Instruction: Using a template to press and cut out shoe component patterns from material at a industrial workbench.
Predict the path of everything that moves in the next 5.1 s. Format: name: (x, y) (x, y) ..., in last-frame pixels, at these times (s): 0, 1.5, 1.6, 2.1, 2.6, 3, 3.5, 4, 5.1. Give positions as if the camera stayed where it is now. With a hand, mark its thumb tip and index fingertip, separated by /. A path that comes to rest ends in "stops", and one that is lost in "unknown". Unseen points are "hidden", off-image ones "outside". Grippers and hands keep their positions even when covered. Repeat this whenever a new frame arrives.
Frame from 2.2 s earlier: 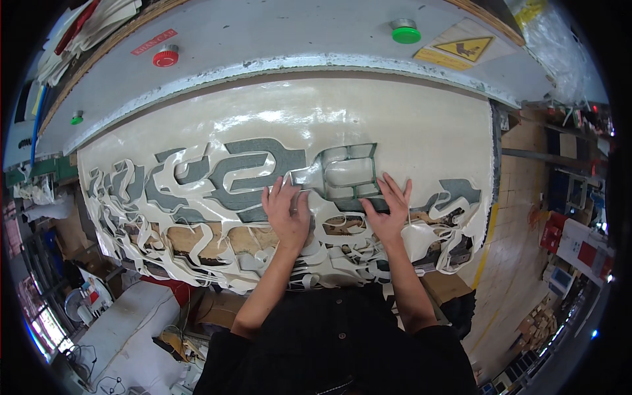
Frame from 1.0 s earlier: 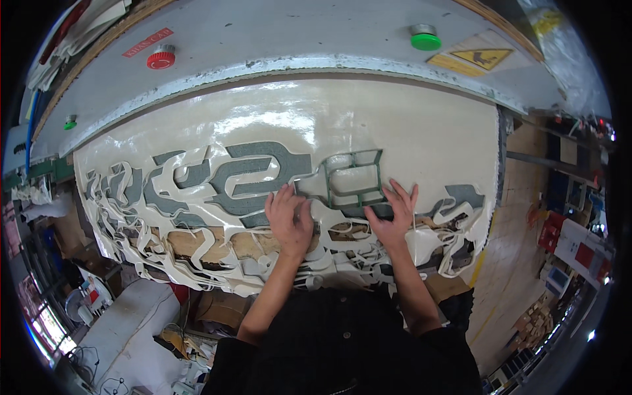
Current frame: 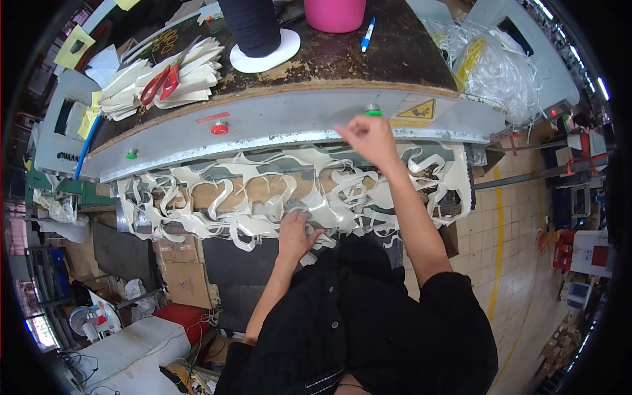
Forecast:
green metal cutting die: hidden (332, 149) (336, 150) (337, 153) (332, 148) hidden hidden hidden (334, 189)
large glossy cream material sheet: (291, 183) (288, 171) (288, 171) (288, 171) (288, 171) (293, 186) (299, 186) (300, 182) (303, 206)
sliding cutting board tray: (272, 188) (262, 194) (262, 194) (262, 194) (262, 194) (276, 192) (276, 189) (274, 185) (272, 250)
left hand: (322, 230)/(310, 216) (306, 168)/(295, 154) (306, 170)/(296, 157) (306, 172)/(298, 159) (315, 189)/(307, 174) (327, 237)/(313, 216) (325, 230)/(311, 212) (318, 225)/(312, 207) (347, 202)/(338, 187)
right hand: (337, 131)/(349, 136) (348, 170)/(353, 151) (350, 172)/(358, 150) (356, 177)/(361, 153) (350, 165)/(362, 143) (335, 129)/(347, 134) (355, 231)/(359, 215) (355, 223)/(357, 208) (372, 196)/(378, 195)

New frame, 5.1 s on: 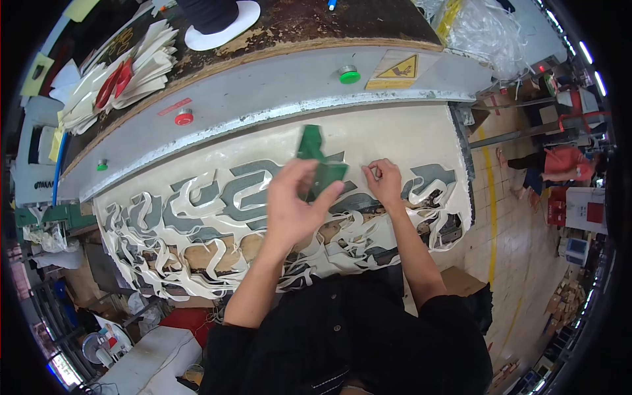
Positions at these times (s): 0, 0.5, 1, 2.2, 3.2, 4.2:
green metal cutting die: (318, 163) (334, 164) (334, 159) (338, 159) (339, 158) (344, 116)
large glossy cream material sheet: (281, 197) (281, 197) (281, 197) (281, 197) (281, 197) (281, 182)
sliding cutting board tray: (252, 249) (252, 249) (252, 249) (252, 249) (252, 249) (251, 222)
left hand: (336, 177)/(323, 159) (317, 148)/(318, 155) (320, 185)/(308, 171) (317, 188)/(313, 177) (318, 187)/(314, 176) (338, 252)/(331, 237)
right hand: (363, 165)/(369, 162) (362, 175)/(364, 160) (362, 166)/(370, 145) (367, 163)/(373, 142) (368, 162)/(374, 141) (326, 138)/(326, 126)

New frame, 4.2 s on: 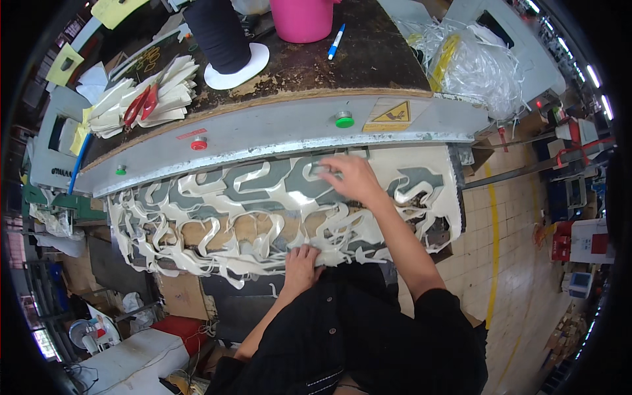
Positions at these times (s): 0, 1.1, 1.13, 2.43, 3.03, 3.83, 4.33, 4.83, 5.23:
green metal cutting die: (341, 155) hidden hidden (330, 194) (399, 177) (394, 180) (397, 178) (426, 200) (445, 185)
large glossy cream material sheet: (281, 200) (282, 194) (281, 193) (292, 212) stops
sliding cutting board tray: (252, 229) (251, 205) (250, 205) (255, 250) stops
cream U-shaped cut piece: hidden hidden hidden hidden hidden hidden hidden (399, 204) (324, 191)
left hand: (323, 268)/(318, 254) (300, 250)/(286, 236) (300, 250)/(287, 235) (334, 191)/(311, 168) (372, 177)/(365, 185) (371, 200)/(354, 185) (385, 184)/(379, 174) (382, 188)/(381, 193) (289, 186)/(291, 191)
right hand: (322, 173)/(323, 162) (348, 246)/(352, 231) (348, 246)/(352, 232) (364, 218)/(387, 202) (413, 199)/(412, 170) (389, 199)/(394, 180) (392, 192)/(393, 183) (424, 205)/(422, 201) (455, 184)/(452, 179)

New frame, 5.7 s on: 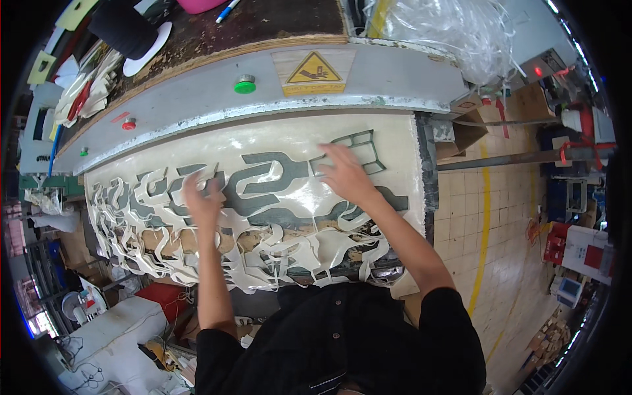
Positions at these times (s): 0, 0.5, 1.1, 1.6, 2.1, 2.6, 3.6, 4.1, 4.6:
green metal cutting die: (352, 156) (348, 162) (350, 166) (349, 163) (363, 151) (363, 151) (363, 151) (358, 147) (354, 144)
large glossy cream material sheet: (232, 193) (232, 193) (232, 193) (232, 193) (217, 209) (242, 198) stops
sliding cutting board tray: (190, 240) (190, 240) (190, 240) (190, 240) (185, 229) (209, 219) (202, 241) stops
left hand: (214, 183)/(199, 172) (328, 192)/(305, 169) (328, 193)/(305, 173) (324, 192)/(302, 171) (241, 130)/(226, 142) (337, 252)/(326, 238) (360, 202)/(355, 196) (380, 171)/(373, 156) (346, 119)/(342, 117)
right hand: (327, 178)/(324, 165) (370, 184)/(368, 168) (371, 188)/(371, 170) (369, 186)/(369, 169) (353, 263)/(355, 247) (365, 257)/(369, 238) (397, 200)/(397, 195) (392, 164)/(390, 160) (389, 190)/(389, 167)

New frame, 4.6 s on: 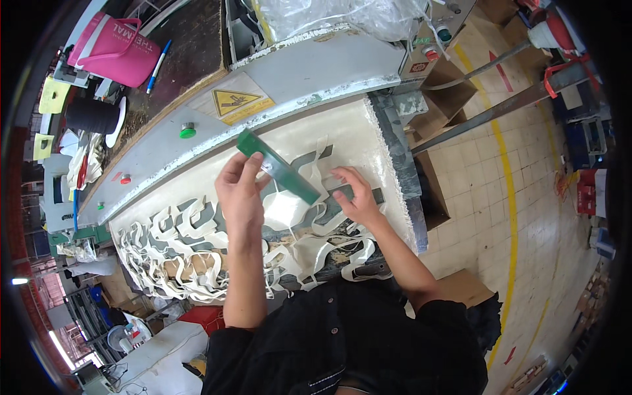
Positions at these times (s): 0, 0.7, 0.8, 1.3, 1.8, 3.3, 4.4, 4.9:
green metal cutting die: (278, 168) (374, 173) (367, 179) (349, 191) (334, 148) stops
cream U-shaped cut piece: hidden (315, 176) (317, 174) (293, 204) (290, 176) (291, 196) (323, 201) (335, 188)
left hand: (256, 155)/(257, 151) (324, 201)/(317, 183) (323, 199)/(317, 183) (265, 179)/(271, 181) (296, 178)/(287, 177) (288, 210)/(271, 198) (295, 191)/(278, 186) (347, 200)/(336, 199)
right hand: (332, 195)/(335, 169) (369, 194)/(376, 186) (366, 198)/(373, 190) (352, 208)/(356, 204) (334, 169)/(337, 165) (308, 189)/(315, 196) (350, 206)/(354, 201) (350, 191)/(351, 188)

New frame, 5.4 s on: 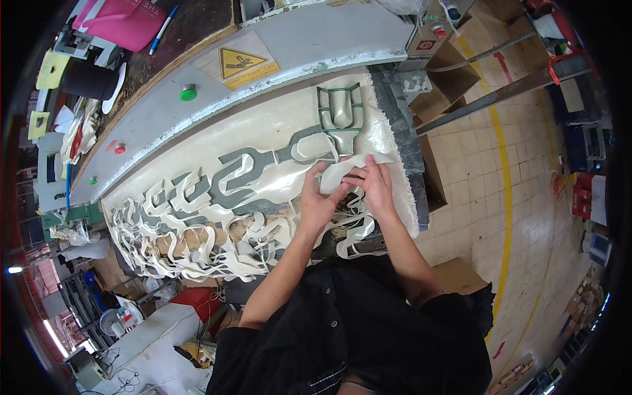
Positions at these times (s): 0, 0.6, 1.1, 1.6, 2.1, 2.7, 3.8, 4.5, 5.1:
green metal cutting die: (341, 114) (341, 114) (340, 111) (374, 118) (381, 145) (366, 145) (327, 121) (334, 126) (334, 125)
cream U-shaped cut piece: (346, 170) (323, 190) (283, 177) (258, 158) hidden hidden hidden hidden hidden
cream U-shaped cut piece: hidden hidden hidden (356, 121) (359, 134) (346, 139) (184, 196) stops
left hand: (344, 184)/(324, 163) (311, 210)/(313, 185) (271, 194)/(268, 191) (275, 164)/(261, 145) (352, 167)/(358, 156) (331, 152)/(331, 149) (262, 167)/(249, 155) (315, 152)/(308, 145) (315, 154)/(308, 144)
right hand: (369, 154)/(355, 157) (340, 157)/(338, 166) (333, 153)/(348, 126) (380, 145)/(371, 138) (380, 172)/(366, 162) (365, 176)/(351, 166) (363, 128)/(361, 126) (372, 128)/(368, 123) (374, 129)/(371, 125)

